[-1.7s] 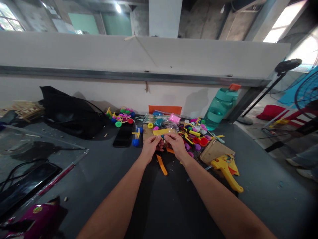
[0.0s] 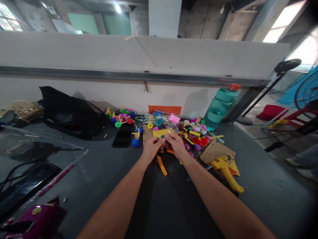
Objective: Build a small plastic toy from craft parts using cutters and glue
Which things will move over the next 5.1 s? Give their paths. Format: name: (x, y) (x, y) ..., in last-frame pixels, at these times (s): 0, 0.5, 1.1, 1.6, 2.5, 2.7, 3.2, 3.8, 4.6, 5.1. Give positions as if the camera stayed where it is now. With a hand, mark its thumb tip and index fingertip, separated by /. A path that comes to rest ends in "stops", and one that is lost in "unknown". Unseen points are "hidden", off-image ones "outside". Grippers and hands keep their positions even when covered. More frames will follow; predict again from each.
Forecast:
left hand: (166, 140)/(162, 145) (166, 140)/(163, 145) (161, 136)/(162, 139) (162, 137)/(162, 139) (159, 135)/(160, 136) (159, 135)/(160, 136) stops
right hand: (165, 136)/(165, 140) (165, 136)/(165, 140) (162, 142)/(160, 136) (163, 140)/(161, 135) (159, 147)/(161, 129) (157, 149)/(161, 129) (158, 150)/(162, 129) (158, 151)/(162, 129) (162, 142)/(161, 132) (164, 139)/(161, 135)

